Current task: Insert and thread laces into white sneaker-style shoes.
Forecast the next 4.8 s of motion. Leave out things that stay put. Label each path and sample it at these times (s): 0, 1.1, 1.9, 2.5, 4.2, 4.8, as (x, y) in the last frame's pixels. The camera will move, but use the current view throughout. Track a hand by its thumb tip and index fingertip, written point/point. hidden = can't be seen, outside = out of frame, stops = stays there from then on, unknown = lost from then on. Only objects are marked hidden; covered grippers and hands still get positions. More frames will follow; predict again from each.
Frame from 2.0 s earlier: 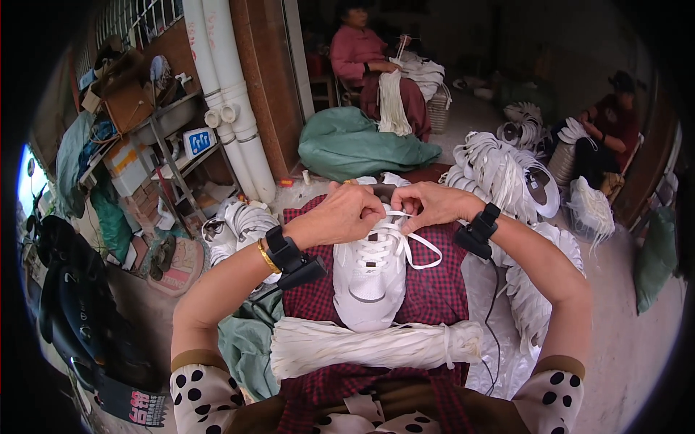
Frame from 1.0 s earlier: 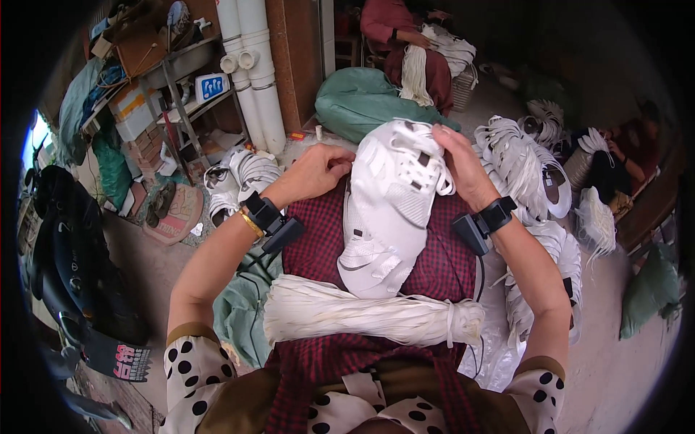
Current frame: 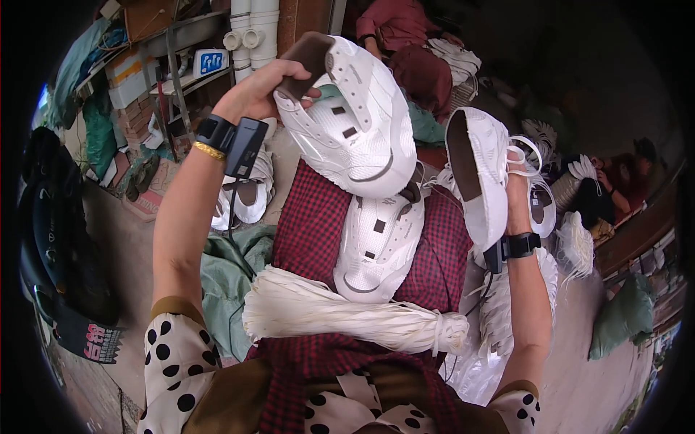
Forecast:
white laced sneaker upper: (480, 179) (536, 205) stops
white sneaker upper with brown tabs: (353, 119) (379, 234) (393, 226) stops
single white shoelace: hidden hidden hidden (457, 313) (481, 161) (470, 273)
bundle of white shoelaces: (353, 315) (353, 315) (367, 323) (398, 331) (359, 321) (359, 321)
left hand: (305, 73)/(314, 79) (417, 157)/(386, 168) (387, 281)/(386, 277) (430, 325)/(437, 315) (392, 72)/(390, 108) (467, 235)/(453, 237)
right hand: (502, 151)/(492, 145) (429, 215)/(434, 187) (417, 307)/(411, 304) (459, 317)/(455, 315) (553, 252)/(551, 255) (512, 257)/(509, 244)

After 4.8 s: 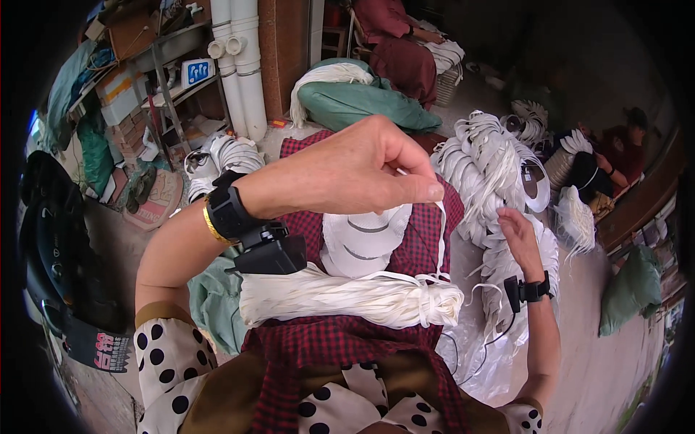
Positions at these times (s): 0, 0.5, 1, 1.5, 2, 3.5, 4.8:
white sneaker upper with brown tabs: (364, 226) (364, 226) (368, 199) (368, 202) (368, 203) (364, 200) (368, 196)
single white shoelace: (442, 228) (398, 186) (392, 197) (390, 197) (389, 199) (247, 189) (352, 189)
left hand: (431, 188)/(421, 195) (393, 186)/(386, 193) (367, 212)/(371, 192) (366, 211)/(371, 192) (365, 212)/(370, 194) (111, 149)/(109, 143) (176, 176)/(175, 175)
right hand: (504, 226)/(499, 215) (404, 190)/(402, 192) (388, 197)/(392, 193) (387, 198)/(392, 195) (383, 201)/(387, 199) (395, 206)/(386, 188) (508, 224)/(506, 219)

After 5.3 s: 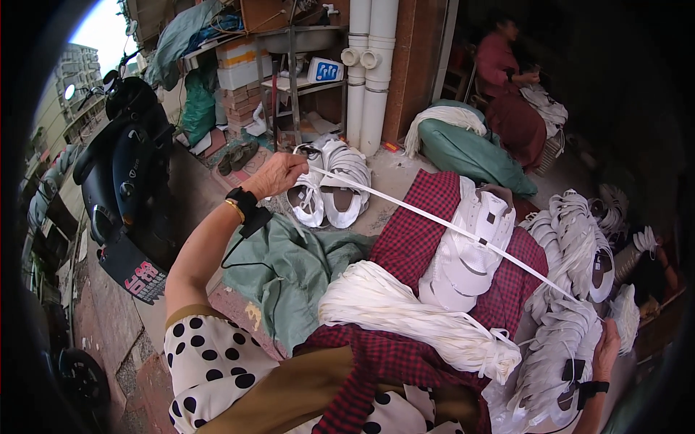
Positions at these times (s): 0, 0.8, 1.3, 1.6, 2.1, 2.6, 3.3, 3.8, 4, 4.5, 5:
white sneaker upper with brown tabs: (472, 244) (472, 244) (472, 244) (472, 244) (472, 244) (472, 244) (468, 249) (470, 242) (464, 250) (463, 247) (460, 255)
single white shoelace: (462, 232) (461, 231) (461, 234) (474, 237) (480, 239) (475, 242) (473, 243) (477, 236) (476, 246) (471, 243) (475, 251)
left hand: (304, 167)/(302, 169) (289, 202)/(287, 207) (258, 227)/(262, 218) (227, 182)/(227, 177) (364, 165)/(388, 154) (451, 229)/(462, 225) (454, 235)/(457, 231) (464, 232)/(473, 228) (456, 231)/(470, 224) (448, 236)/(453, 229) (455, 240)/(449, 229)
right hand: (605, 327)/(604, 320) (632, 355)/(636, 346) unknown

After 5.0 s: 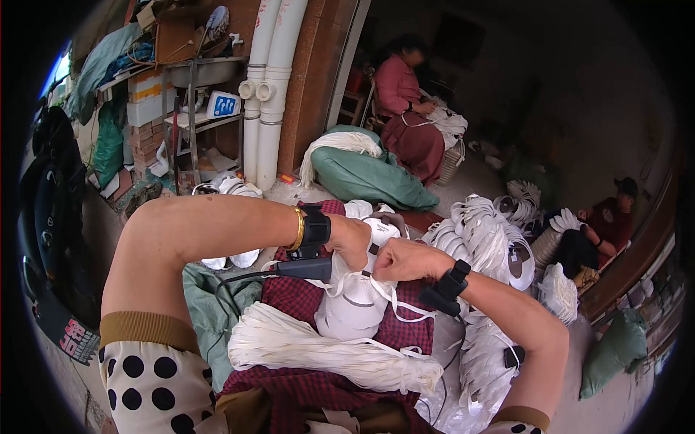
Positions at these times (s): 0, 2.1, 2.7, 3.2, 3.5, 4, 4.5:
single white shoelace: (371, 279) (368, 230) (379, 179) (361, 274) stops
right hand: (377, 279)/(387, 281) (388, 259)/(379, 253) (375, 189)/(372, 203) (370, 213)/(374, 223) (368, 215)/(370, 224) stops

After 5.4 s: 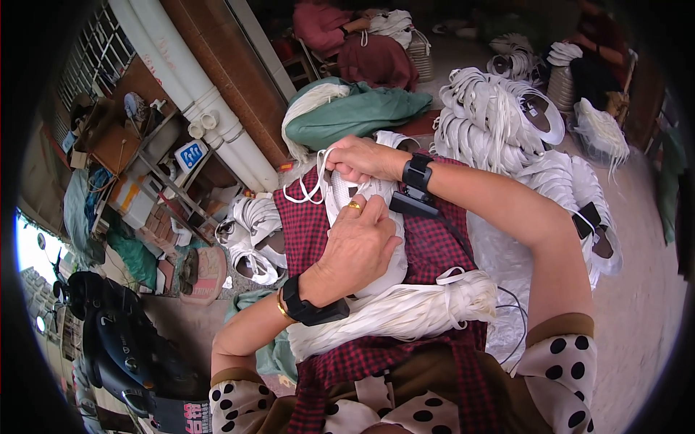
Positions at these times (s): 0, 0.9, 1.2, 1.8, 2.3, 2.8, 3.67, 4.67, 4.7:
white sneaker upper with brown tabs: (364, 212) (367, 220) (376, 215) (382, 222) (374, 227) (373, 219) stops
single white shoelace: (331, 184) (336, 186) (349, 132) (348, 155) (342, 160) (353, 215) (364, 214) (317, 239) (309, 243)
left hand: (390, 243)/(386, 232) (380, 284)/(389, 258) (392, 286)/(400, 258) (363, 225)/(358, 213) (377, 217)/(368, 206) (256, 205)/(272, 210) (342, 231)/(339, 215) (119, 271)/(116, 264) (116, 274)/(113, 267)
right hand: (329, 161)/(332, 169) (331, 158)/(334, 169) (282, 71)/(289, 73) (261, 52)/(269, 82) outside/(156, 12) (506, 16)/(507, 28) (394, 213)/(397, 201) (644, 139)/(643, 137) (649, 140)/(647, 135)

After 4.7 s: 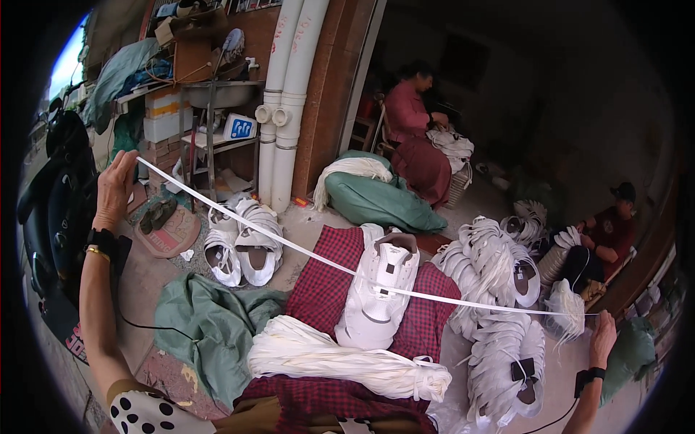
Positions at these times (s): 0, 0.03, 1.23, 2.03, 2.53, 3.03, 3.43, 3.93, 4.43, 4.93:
left hand: (131, 164)/(134, 155) (126, 163)/(129, 154) (367, 274)/(363, 274) (362, 273)/(373, 266) (358, 272)/(368, 270) (396, 262)/(389, 267) (398, 255)/(399, 261) (421, 239)/(421, 243) (321, 201)/(322, 207) (290, 219)/(287, 201)
right hand: (597, 315)/(597, 314) (601, 316)/(601, 313) (411, 285)/(413, 283) (404, 289)/(401, 274) (414, 288)/(401, 286) (401, 243)/(393, 258) (409, 250)/(395, 261) (393, 270)/(387, 260) (448, 245)/(440, 253) (479, 285)/(478, 286)

